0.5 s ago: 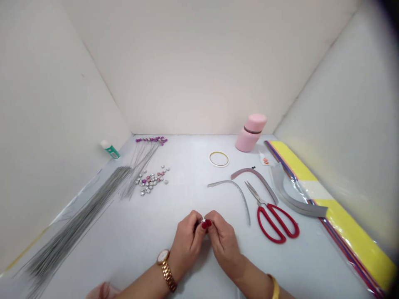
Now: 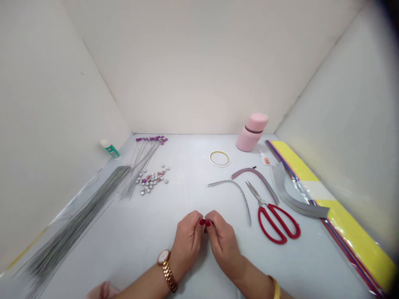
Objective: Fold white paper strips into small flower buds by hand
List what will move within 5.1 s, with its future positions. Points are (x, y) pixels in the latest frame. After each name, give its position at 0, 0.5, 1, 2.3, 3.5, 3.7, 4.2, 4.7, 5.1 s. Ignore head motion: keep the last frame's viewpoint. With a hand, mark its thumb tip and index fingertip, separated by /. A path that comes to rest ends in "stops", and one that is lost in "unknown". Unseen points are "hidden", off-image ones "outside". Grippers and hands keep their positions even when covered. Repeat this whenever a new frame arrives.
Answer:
small folded silver-white paper bud: (205, 219) (203, 218) (203, 217) (205, 218) (201, 211) (188, 205) (159, 191) stops
thin bundle of silver-white paper strips: (239, 187) (239, 187) (239, 187) (239, 187) (239, 187) (239, 187) (239, 187) (239, 187) (230, 191)
left hand: (201, 220)/(201, 234) (200, 216)/(203, 229) (200, 216)/(201, 227) (199, 212)/(204, 226) (199, 213)/(200, 209) (178, 206)/(177, 192) (197, 218)/(207, 207) (180, 207)/(192, 202) (182, 212)/(195, 209)
right hand: (209, 223)/(207, 232) (208, 220)/(201, 223) (207, 219)/(205, 225) (209, 213)/(209, 227) (210, 212)/(206, 225) (211, 210)/(207, 225) (220, 202)/(220, 207) (241, 191)/(242, 186) (230, 196)/(231, 199)

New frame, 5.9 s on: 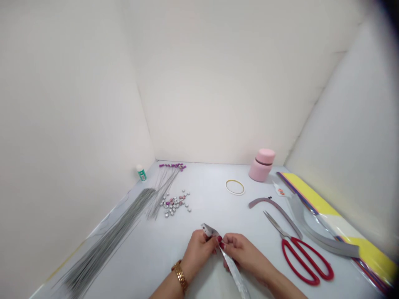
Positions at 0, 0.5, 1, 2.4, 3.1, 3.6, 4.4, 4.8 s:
thin bundle of silver-white paper strips: (224, 252) (231, 254) (239, 220) (274, 224) (252, 208) stops
single white patterned paper strip: hidden (223, 252) (236, 215) (208, 244) (212, 270) (221, 234) (219, 261) (226, 264)
left hand: (220, 237)/(218, 249) (217, 232)/(219, 241) (200, 218)/(202, 217) (190, 212)/(189, 220) (213, 230)/(217, 241) (218, 238)/(222, 233) (220, 236)/(227, 243) (220, 232)/(221, 238)
right hand: (219, 241)/(223, 250) (221, 233)/(222, 244) (265, 212)/(265, 215) (271, 210)/(270, 221) (234, 233)/(226, 220) (232, 232)/(226, 228) (224, 231)/(227, 234) (225, 232)/(226, 236)

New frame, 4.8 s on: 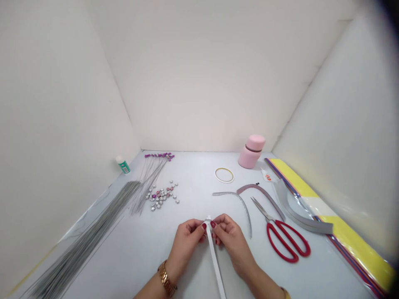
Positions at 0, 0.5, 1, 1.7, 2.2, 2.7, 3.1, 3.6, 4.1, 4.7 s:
single white patterned paper strip: (214, 256) (213, 229) (203, 231) (211, 236) (207, 231) (206, 232) (207, 231) (211, 232) (217, 229) (216, 233)
left hand: (208, 224)/(209, 230) (200, 219)/(200, 224) (200, 220)/(200, 228) (208, 226)/(206, 231) (202, 221)/(203, 225) (202, 221)/(202, 225) (204, 223)/(205, 228) (207, 230)/(211, 235) (214, 237)/(212, 243) (212, 237)/(216, 249)
right hand: (213, 223)/(215, 227) (216, 229)/(213, 230) (203, 243)/(207, 254) (211, 226)/(216, 235) (209, 226)/(208, 233) (208, 232)/(210, 241) (208, 228)/(209, 236) (213, 221)/(210, 226) (236, 207)/(233, 207) (217, 219)/(216, 229)

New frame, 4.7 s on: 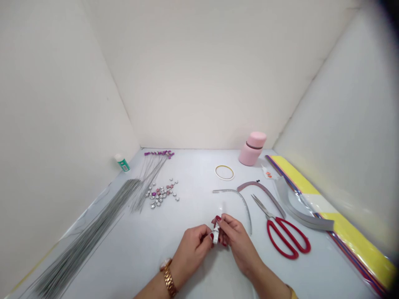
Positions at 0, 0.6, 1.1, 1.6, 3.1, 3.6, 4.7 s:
single white patterned paper strip: (216, 231) (218, 230) (213, 227) (216, 217) (208, 212) (209, 213) (212, 212)
left hand: (212, 235)/(216, 246) (211, 236)/(217, 241) (211, 232)/(213, 241) (211, 236)/(217, 237) (211, 230)/(211, 232) (209, 230)/(212, 234) (211, 231)/(212, 231)

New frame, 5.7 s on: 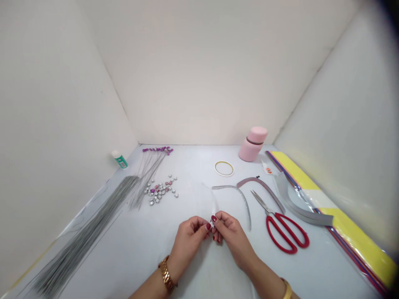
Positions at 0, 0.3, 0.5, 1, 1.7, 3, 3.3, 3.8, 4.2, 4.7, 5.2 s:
single white patterned paper strip: (214, 209) (215, 209) (217, 209) (214, 209) (207, 210) (202, 222) (212, 225) (208, 246) (206, 248) (207, 224) (200, 255)
left hand: (210, 224)/(210, 231) (210, 224)/(210, 232) (211, 224)/(211, 226) (207, 231)/(213, 235) (209, 223)/(208, 227) (201, 226)/(205, 216) (209, 225)/(211, 237) (207, 222)/(214, 233) (211, 223)/(208, 218) stops

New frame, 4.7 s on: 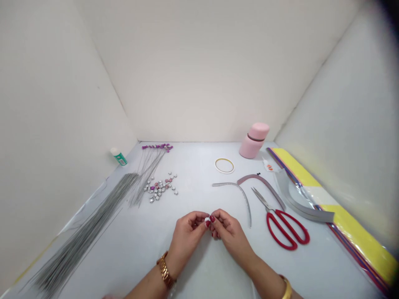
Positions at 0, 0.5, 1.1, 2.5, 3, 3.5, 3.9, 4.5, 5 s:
single white patterned paper strip: (208, 221) (200, 252) (200, 249) (207, 219) (207, 219) (205, 220) stops
left hand: (209, 221)/(211, 219) (210, 220)/(210, 217) (207, 216)/(209, 220) (206, 218)/(206, 226) (207, 220)/(209, 221) (204, 213)/(205, 223) (207, 216)/(206, 225) stops

